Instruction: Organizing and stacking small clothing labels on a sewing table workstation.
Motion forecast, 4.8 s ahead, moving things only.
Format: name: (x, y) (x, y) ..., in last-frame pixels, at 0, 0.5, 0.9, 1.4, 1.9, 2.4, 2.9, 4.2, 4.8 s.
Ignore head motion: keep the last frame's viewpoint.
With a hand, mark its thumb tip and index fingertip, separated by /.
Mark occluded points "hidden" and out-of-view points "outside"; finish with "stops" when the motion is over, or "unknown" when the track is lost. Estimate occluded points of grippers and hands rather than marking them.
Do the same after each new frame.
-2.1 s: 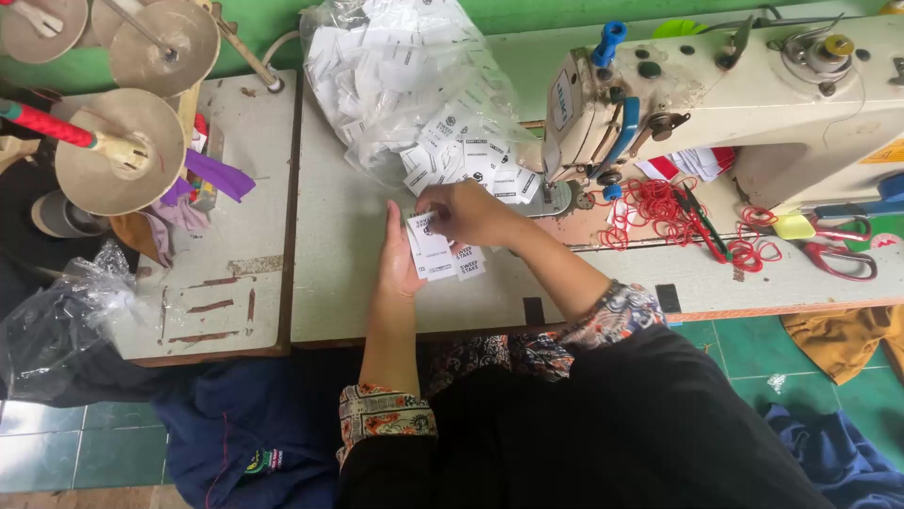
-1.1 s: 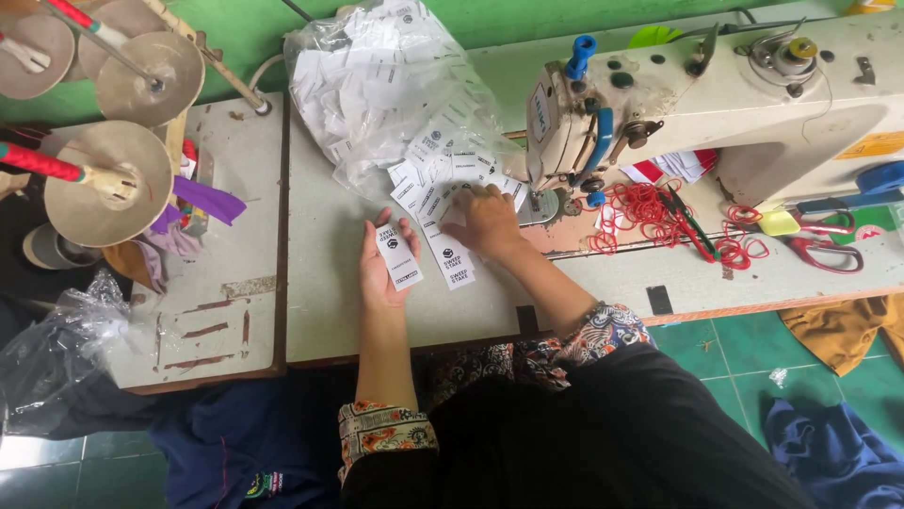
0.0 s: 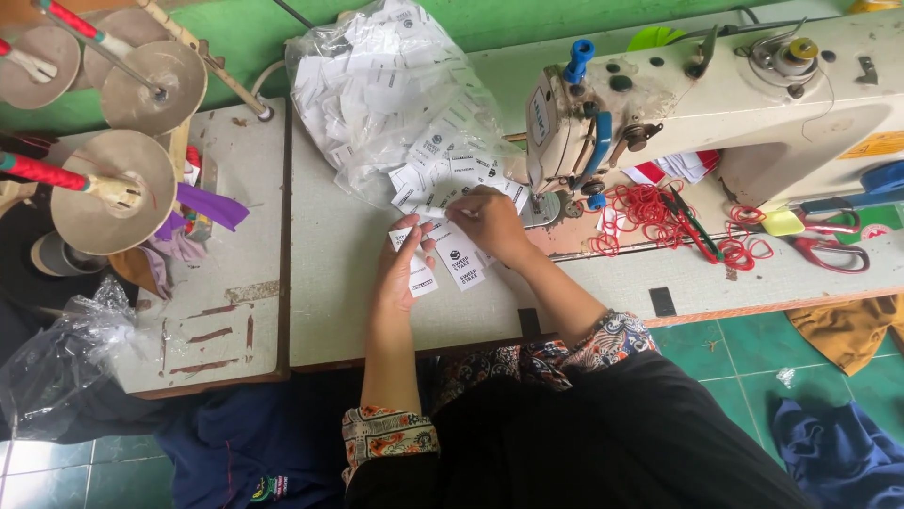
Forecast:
stack of white clothing labels: (414, 264) (397, 260) (396, 261) (408, 262) (418, 271) (404, 258) (394, 247) (410, 268) (423, 263)
white clothing label: (435, 212) (408, 216) (392, 210) (416, 202) (403, 244) hidden hidden hidden hidden
left hand: (418, 228)/(415, 218) (383, 223)/(374, 219) (376, 225)/(369, 220) (404, 226)/(395, 220) (373, 221)/(395, 213) (377, 223)/(387, 205) (369, 221)/(373, 205) (396, 223)/(396, 211) (442, 213)/(425, 201)
right hand: (453, 212)/(447, 210) (431, 236)/(440, 208) (427, 237)/(430, 238) (427, 201)/(415, 197) (410, 240)/(395, 199) (408, 241)/(405, 204) (411, 249)/(414, 224) (485, 237)/(489, 228) (481, 236)/(484, 221)

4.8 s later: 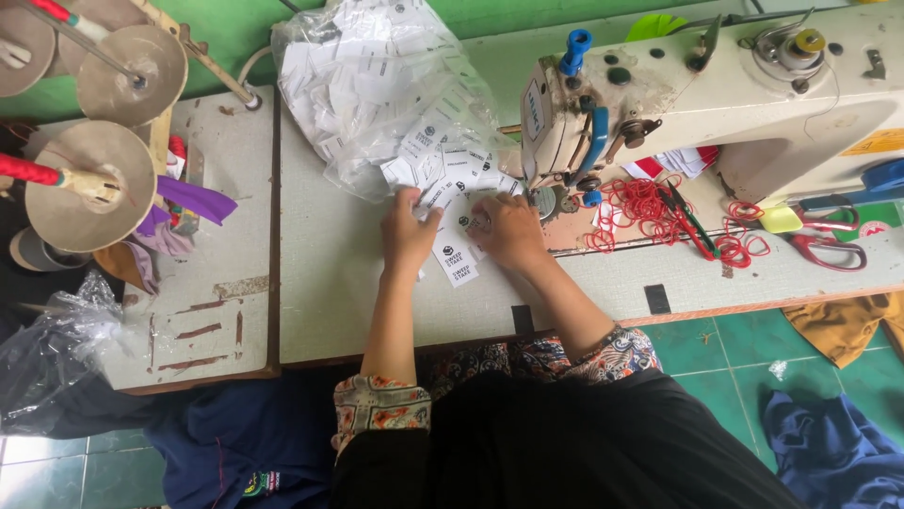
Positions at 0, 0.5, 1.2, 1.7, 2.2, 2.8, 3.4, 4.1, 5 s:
stack of white clothing labels: (417, 257) (408, 227) (420, 226) (426, 255) (409, 244) (408, 241) (408, 244) (429, 264) (413, 251)
white clothing label: (436, 195) (437, 204) (444, 205) (423, 241) hidden hidden hidden hidden hidden
white clothing label: hidden hidden hidden hidden hidden hidden (452, 201) (442, 261) hidden
left hand: (436, 206)/(419, 194) (421, 205)/(411, 199) (446, 209)/(417, 194) (369, 219)/(409, 194) (379, 219)/(373, 201) (384, 218)/(377, 204) (376, 220)/(387, 208) (387, 216)/(437, 207) (391, 219)/(393, 211)
right hand: (476, 231)/(479, 214) (471, 211)/(478, 194) (454, 203)/(451, 217) (432, 251)/(424, 217) (424, 263)/(421, 215) (418, 270)/(410, 249) (458, 205)/(463, 189) (445, 233)/(428, 226) (473, 232)/(489, 214)

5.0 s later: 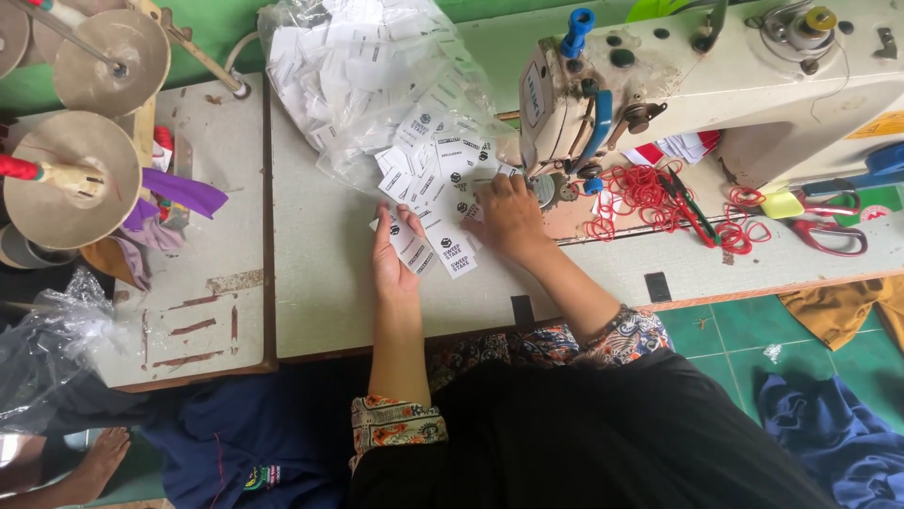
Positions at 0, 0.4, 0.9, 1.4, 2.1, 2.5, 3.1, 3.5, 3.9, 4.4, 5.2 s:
stack of white clothing labels: (407, 243) (406, 243) (431, 265) (407, 243) (411, 251) (422, 262) (430, 262) (423, 252) (408, 251) (412, 250) (420, 251)
white clothing label: (460, 206) (449, 201) (425, 258) hidden hidden hidden hidden hidden hidden hidden hidden
white clothing label: hidden hidden hidden (449, 196) (438, 195) (417, 257) hidden hidden hidden hidden hidden
white clothing label: hidden hidden hidden hidden hidden hidden hidden hidden (457, 207) (442, 219) (414, 245)
left hand: (383, 211)/(385, 202) (382, 209)/(387, 199) (386, 210)/(408, 198) (372, 210)/(385, 197) (375, 211)/(393, 203) (382, 214)/(411, 208) (399, 203)/(431, 201) (397, 207)/(405, 190) (375, 211)/(383, 201) (381, 211)/(391, 201) (376, 214)/(388, 196)
right hand: (467, 223)/(483, 204) (463, 209)/(466, 203) (429, 238)/(421, 235) (452, 186)/(452, 176) (452, 200)/(451, 191) (409, 227)/(400, 221) (416, 217)/(405, 214) (427, 194)/(418, 185) (474, 215)/(463, 199) (465, 218)/(466, 211) (388, 221)/(401, 228)

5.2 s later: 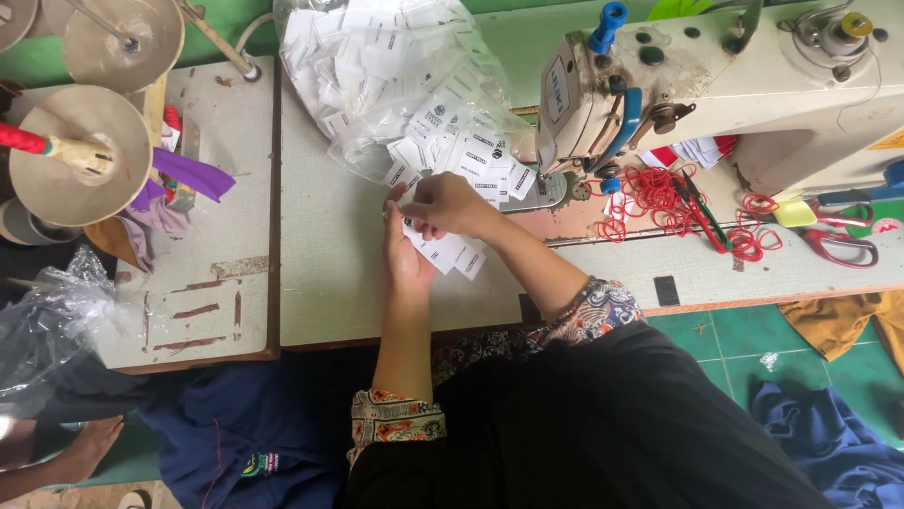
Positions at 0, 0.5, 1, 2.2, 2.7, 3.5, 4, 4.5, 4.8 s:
stack of white clothing labels: (431, 245) (428, 240) (414, 238) (433, 248) (416, 242) (413, 227) (415, 234) stops
white clothing label: hidden hidden (452, 232) (419, 223) hidden hidden hidden hidden hidden
white clothing label: hidden hidden hidden hidden hidden hidden hidden (495, 184) (442, 201)
left hand: (388, 205)/(401, 187) (390, 200)/(397, 185) (380, 205)/(383, 193) (371, 191)/(395, 176) (374, 202)/(388, 189) (376, 205)/(383, 190) (376, 206)/(379, 191) (377, 205)/(384, 191) (374, 202)/(392, 187)
right hand: (402, 212)/(415, 220) (422, 206)/(422, 199) (468, 234)/(460, 219) (424, 213)/(421, 193) (408, 222)/(418, 217) (428, 258)/(417, 240) (503, 198)/(497, 181) (498, 185)/(495, 172) (444, 200)/(435, 189)

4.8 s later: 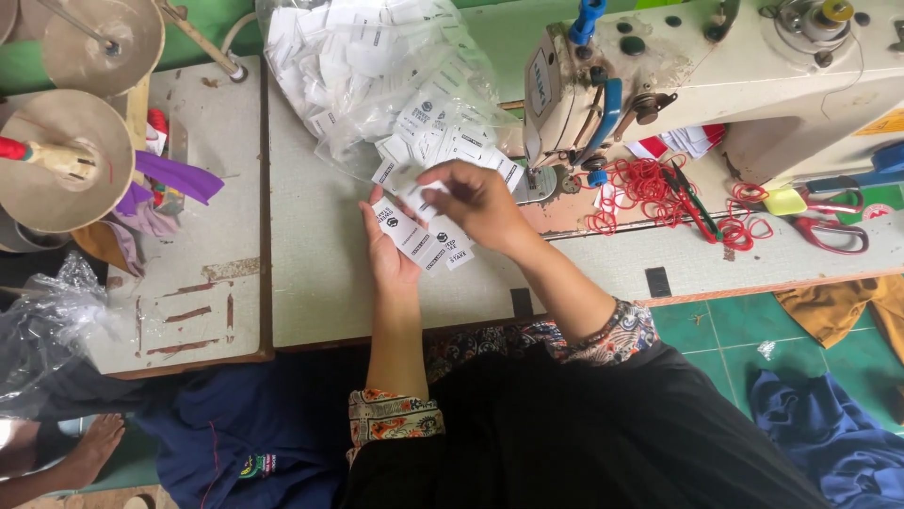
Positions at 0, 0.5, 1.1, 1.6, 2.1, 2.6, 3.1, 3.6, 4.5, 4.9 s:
white clothing label: (425, 199) (401, 230) hidden hidden hidden hidden hidden hidden hidden hidden
white clothing label: hidden hidden hidden hidden hidden hidden (433, 194) (387, 227) hidden hidden
left hand: (361, 202)/(379, 186) (348, 208)/(378, 186) (354, 207)/(365, 193) (360, 208)/(358, 192) (363, 209)/(360, 192) (363, 208)/(362, 192) (363, 209)/(362, 192) (331, 218)/(358, 187) (338, 215)/(362, 197) (341, 216)/(366, 198)
right hand: (427, 198)/(417, 188) (411, 230)/(409, 222) (418, 262)/(401, 242) (458, 194)/(444, 188) (473, 185)/(444, 179) (465, 181)/(445, 183) (459, 172)/(438, 164) (407, 213)/(400, 206) (468, 187)/(450, 179) (467, 180)/(435, 180)

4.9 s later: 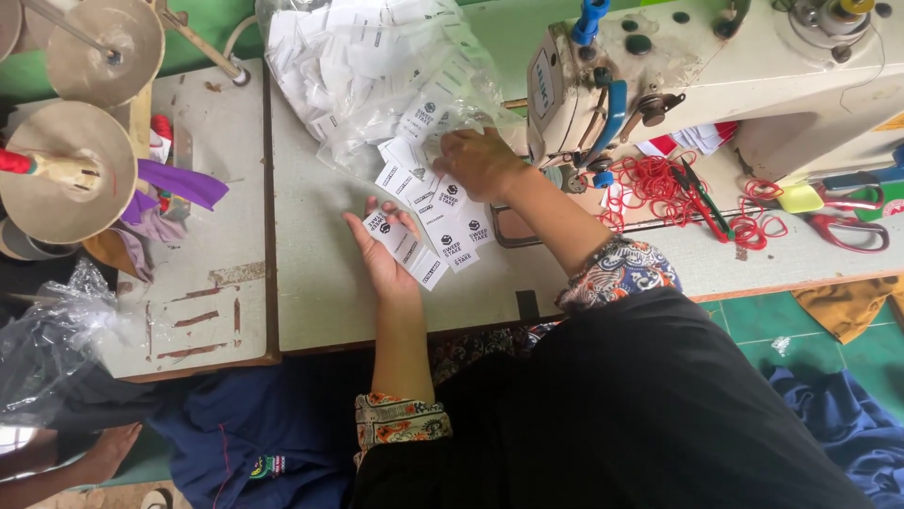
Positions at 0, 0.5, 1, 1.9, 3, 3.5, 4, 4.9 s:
stack of white clothing labels: (404, 247) (406, 248) (425, 256) (433, 260) (410, 244) (416, 250) stops
white clothing label: hidden (450, 194) (428, 199) (443, 200) hidden hidden hidden hidden
white clothing label: hidden hidden hidden hidden (411, 163) (402, 238) hidden hidden
white clothing label: hidden hidden hidden hidden hidden hidden (467, 169) (419, 182)
left hand: (346, 217)/(372, 199) (349, 214)/(374, 197) (421, 205)/(403, 196) (446, 218)/(426, 201) (364, 208)/(379, 192) (351, 210)/(383, 190) (371, 208)/(376, 193) (374, 206)/(381, 193)
right hand: (473, 180)/(441, 179) (462, 177)/(449, 179) (431, 201)/(425, 183) (444, 182)/(437, 165) (439, 180)/(430, 174) (417, 238)/(399, 238) (479, 172)/(474, 148) (426, 162)/(410, 153)

